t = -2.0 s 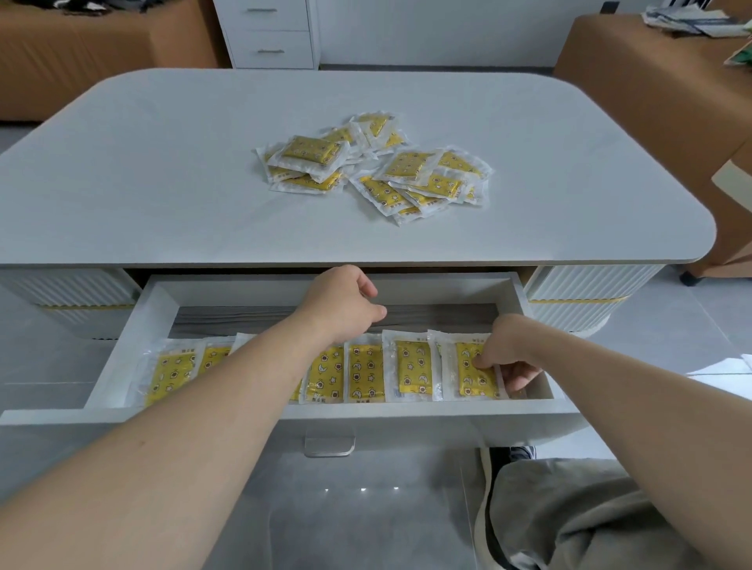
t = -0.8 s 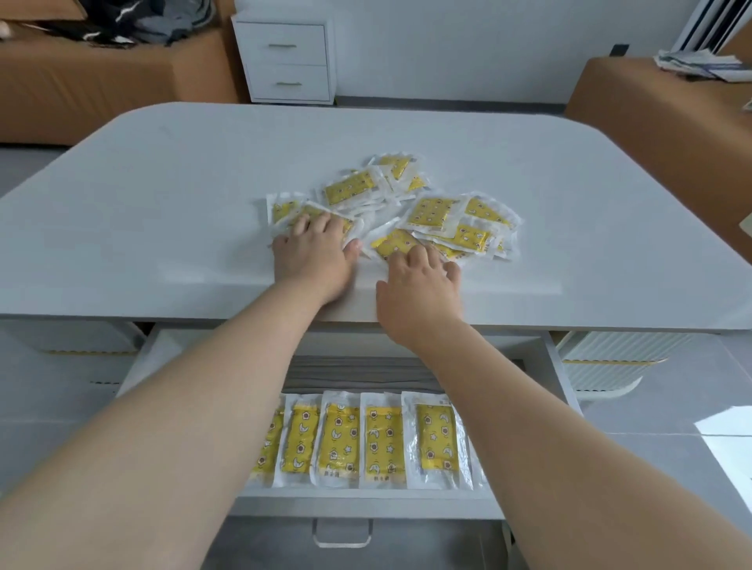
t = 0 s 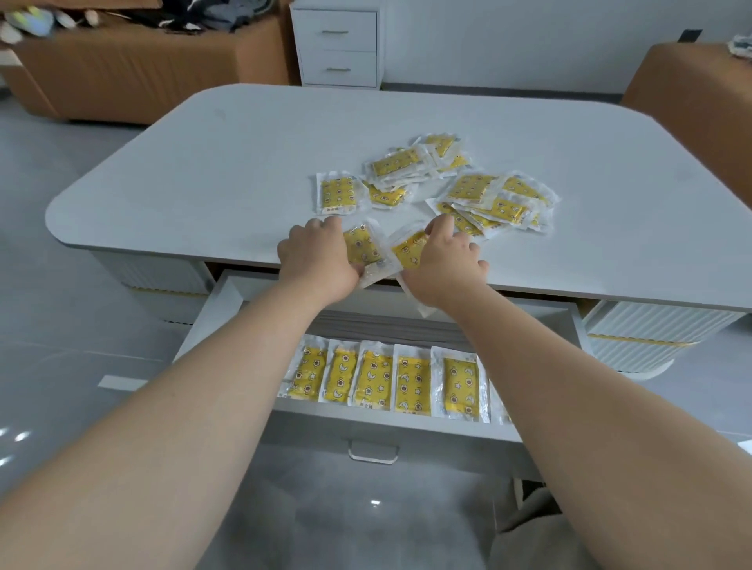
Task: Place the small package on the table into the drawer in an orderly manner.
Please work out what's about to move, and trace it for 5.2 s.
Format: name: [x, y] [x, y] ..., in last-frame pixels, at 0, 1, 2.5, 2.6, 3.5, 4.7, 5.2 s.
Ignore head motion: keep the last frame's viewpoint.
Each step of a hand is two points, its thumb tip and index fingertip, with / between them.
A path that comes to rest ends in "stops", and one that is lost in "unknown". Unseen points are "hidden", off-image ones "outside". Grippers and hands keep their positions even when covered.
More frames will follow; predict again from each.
yellow packet in clear wrapper: [361, 246] [326, 211] [205, 366] [202, 365] [175, 383] stops
yellow packet in clear wrapper: [412, 251] [400, 230] [266, 361] [259, 359] [244, 377] stops
yellow packet in clear wrapper: hidden hidden [362, 249] [362, 249] [362, 249] [378, 249] [373, 254]
yellow packet in clear wrapper: [458, 219] [458, 219] [458, 219] [458, 219] [458, 219] [437, 240] [431, 248]
left hand: [362, 260]/[335, 225] [350, 203]/[339, 207] [230, 363]/[240, 320] [234, 374]/[244, 322] [240, 301]/[252, 292] [373, 257]/[353, 254] [367, 268]/[347, 250]
right hand: [413, 274]/[432, 235] [404, 220]/[426, 214] [290, 356]/[299, 343] [283, 353]/[295, 339] [272, 333]/[297, 314] [427, 255]/[444, 255] [435, 265]/[451, 246]

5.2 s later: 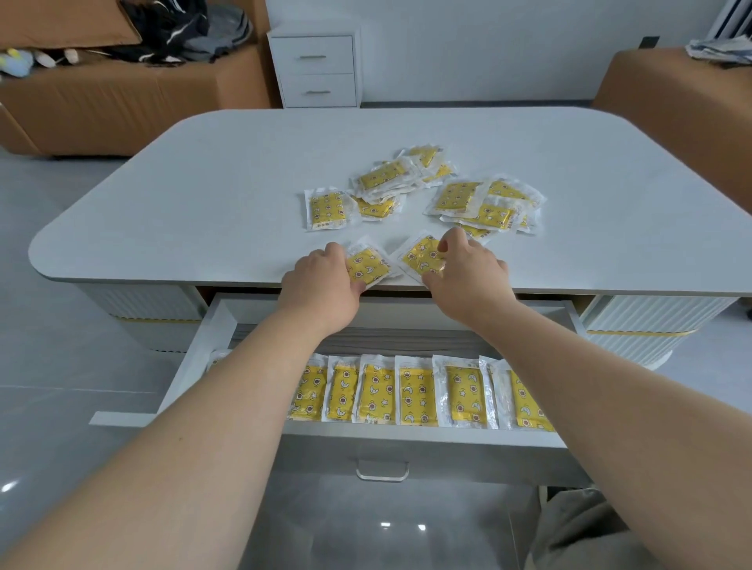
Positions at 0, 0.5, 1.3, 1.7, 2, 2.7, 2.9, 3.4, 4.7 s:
yellow packet in clear wrapper: [367, 266] [368, 262] [333, 323] [302, 380] [299, 391] [288, 390] stops
yellow packet in clear wrapper: [424, 256] [442, 254] [387, 279] [345, 344] [338, 359] [321, 388] stops
yellow packet in clear wrapper: [327, 209] [327, 209] [327, 209] [327, 209] [327, 209] [327, 209] [327, 209] [327, 209] [280, 268]
yellow packet in clear wrapper: [383, 176] [383, 176] [383, 176] [383, 176] [383, 176] [383, 176] [383, 176] [383, 176] [371, 233]
yellow packet in clear wrapper: [422, 155] [422, 155] [422, 155] [422, 155] [422, 155] [422, 155] [422, 155] [422, 155] [410, 192]
left hand: [361, 280]/[340, 263] [368, 279]/[340, 235] [335, 319]/[320, 305] [298, 383]/[279, 372] [298, 394]/[266, 365] [281, 373]/[268, 347] [293, 341]/[277, 329] [371, 207]/[349, 201] [382, 266]/[359, 227]
right hand: [429, 272]/[443, 252] [449, 275]/[460, 235] [396, 277]/[393, 270] [345, 349]/[351, 334] [339, 364]/[350, 353] [324, 391]/[351, 391] [328, 384]/[353, 388] [419, 213]/[424, 221] [395, 200]/[407, 185]

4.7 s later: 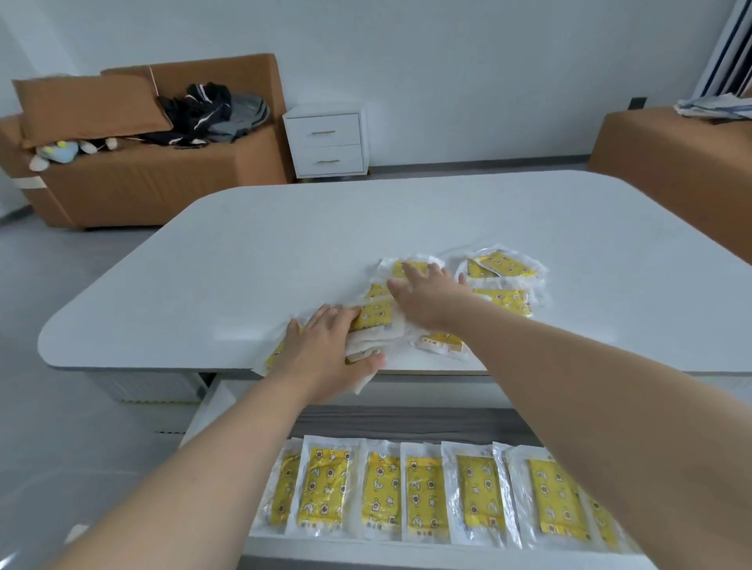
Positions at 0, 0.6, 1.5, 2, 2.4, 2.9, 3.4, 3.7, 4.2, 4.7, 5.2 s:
yellow packet in clear wrapper: [278, 354] [337, 346] [359, 338] [357, 337] [354, 333] [339, 335] [345, 359] [361, 446] [379, 488] [377, 491] [304, 515]
yellow packet in clear wrapper: hidden [446, 333] [446, 333] [446, 333] [448, 332] [479, 340] [457, 358] [442, 382] [449, 394] [444, 421] [434, 425]
yellow packet in clear wrapper: [371, 315] [408, 296] stops
yellow packet in clear wrapper: [503, 266] [476, 283] [482, 292] stops
left hand: [382, 351]/[359, 307] [441, 316]/[391, 298] [340, 339]/[338, 338] [350, 345]/[326, 379] [342, 349]/[329, 342] [293, 328]/[280, 317] [332, 354]/[300, 334] [364, 421]/[357, 391] [383, 466]/[392, 441] [385, 479]/[385, 444] [363, 428]/[367, 399]
right hand: [395, 280]/[408, 261] [468, 313]/[479, 287] [470, 363]/[453, 350] [455, 352]/[439, 347] [466, 330]/[456, 321] [502, 347]/[512, 330] [461, 370]/[473, 325] [449, 376]/[447, 350] [455, 387]/[453, 356] [452, 407]/[450, 382] [445, 413]/[449, 388]

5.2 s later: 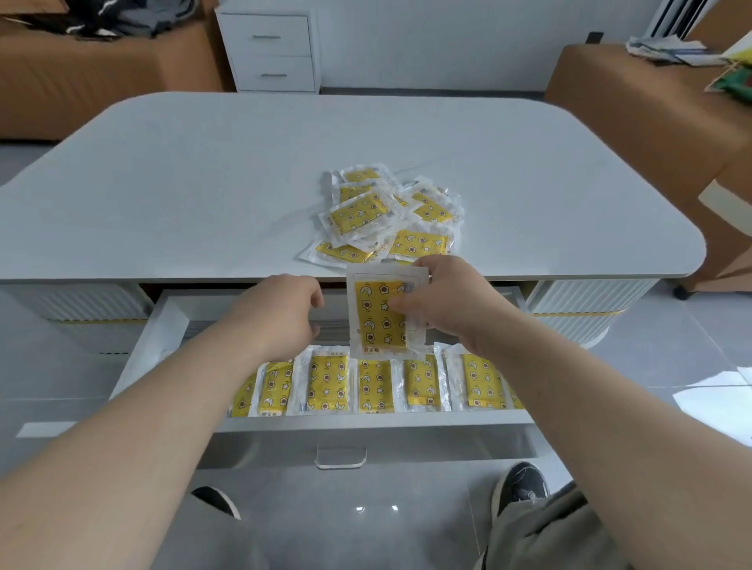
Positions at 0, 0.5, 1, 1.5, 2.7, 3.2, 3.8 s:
yellow packet in clear wrapper: [381, 315] [346, 378] stops
yellow packet in clear wrapper: [360, 213] [360, 213] [360, 213] [357, 211] [355, 222] [340, 225] [313, 226]
yellow packet in clear wrapper: [421, 244] [421, 244] [421, 244] [421, 244] [436, 231] [445, 229] [398, 326]
left hand: [317, 325]/[320, 302] [301, 306]/[312, 292] [310, 282]/[323, 260] [343, 228]/[334, 217] [352, 229]/[334, 239] [348, 246]/[319, 206] [320, 223]/[313, 220]
right hand: [391, 305]/[395, 285] [356, 363]/[367, 327] [355, 357]/[381, 330] [442, 248]/[454, 253] [443, 239]/[446, 225] [437, 242]/[446, 226] [405, 323]/[409, 305]

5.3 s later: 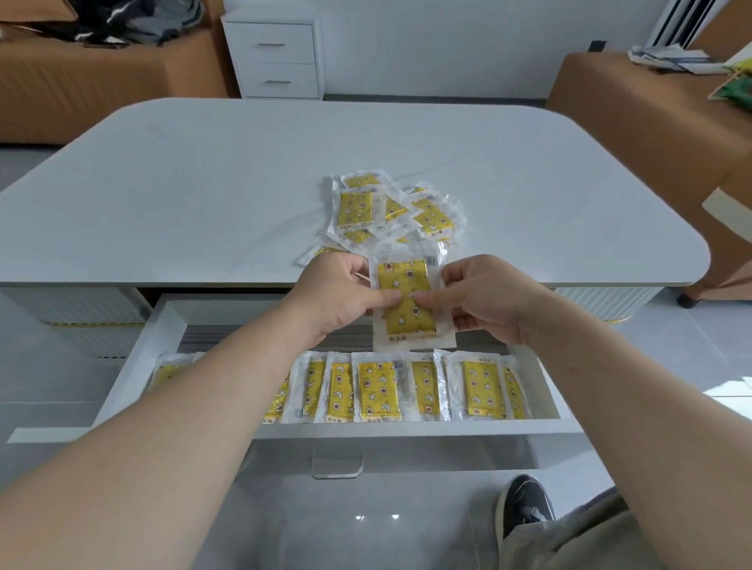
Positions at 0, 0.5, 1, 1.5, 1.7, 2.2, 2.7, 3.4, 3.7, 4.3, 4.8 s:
yellow packet in clear wrapper: [407, 296] [423, 389] stops
yellow packet in clear wrapper: [410, 258] [410, 258] [410, 258] [412, 256] [418, 247] [460, 242] [464, 274] [463, 394] stops
yellow packet in clear wrapper: hidden hidden hidden [363, 263] [363, 265] [366, 263] [357, 265] [385, 259] [424, 278] [487, 358] [499, 386]
left hand: [404, 296]/[393, 286] [385, 271]/[373, 269] [368, 270]/[366, 264] [370, 262]/[351, 245] [371, 266]/[356, 259] [363, 291]/[349, 255] [336, 297]/[337, 282] [354, 263]/[361, 262] [389, 262]/[400, 266] [418, 281]/[439, 278] [414, 299]/[430, 286]
right hand: [414, 305]/[423, 301] [426, 396]/[444, 391] [424, 362]/[458, 363] [414, 274]/[398, 309] [425, 264]/[413, 282] [489, 239]/[487, 244] [474, 258]/[493, 243] [454, 385]/[464, 356] [461, 349]/[464, 338] [491, 362]/[488, 330] [506, 376]/[500, 350]

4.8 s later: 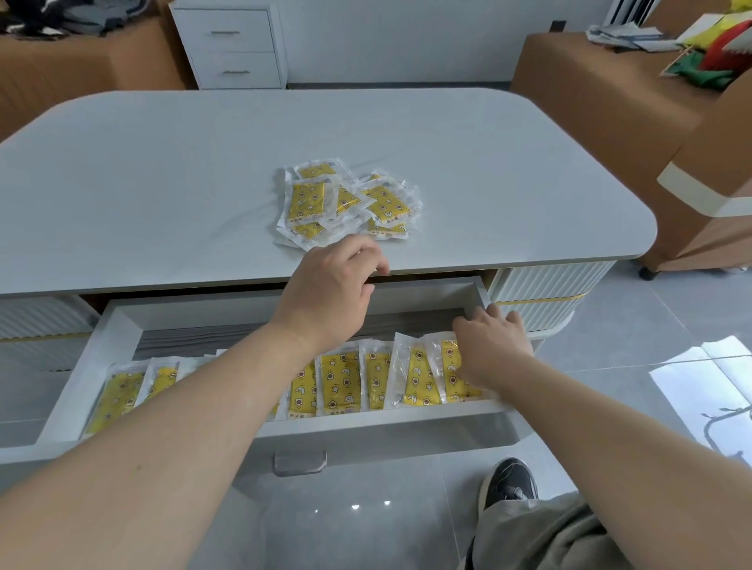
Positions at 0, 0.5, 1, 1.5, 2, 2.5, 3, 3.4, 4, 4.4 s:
yellow packet in clear wrapper: [307, 200] [307, 200] [301, 205] [313, 222] [310, 228] [336, 222] [319, 227] [241, 259] [146, 385] [136, 400]
yellow packet in clear wrapper: [387, 203] [387, 203] [384, 206] [398, 220] [407, 247] [413, 259] [386, 208] [285, 241] [226, 354] [205, 371]
left hand: [365, 289]/[380, 274] [342, 254]/[322, 227] [348, 240]/[313, 207] [335, 231]/[314, 236] [335, 243]/[311, 221] [348, 256]/[327, 212] [310, 212]/[303, 204] [234, 247]/[198, 237] [141, 385]/[114, 374] [129, 400]/[101, 372]
right hand: [465, 359]/[460, 333] [409, 274]/[403, 270] [376, 227]/[398, 221] [385, 233]/[398, 232] [400, 249]/[424, 239] [410, 264]/[435, 220] [387, 192]/[396, 208] [296, 240]/[308, 226] [229, 348]/[248, 310] [215, 363]/[227, 328]

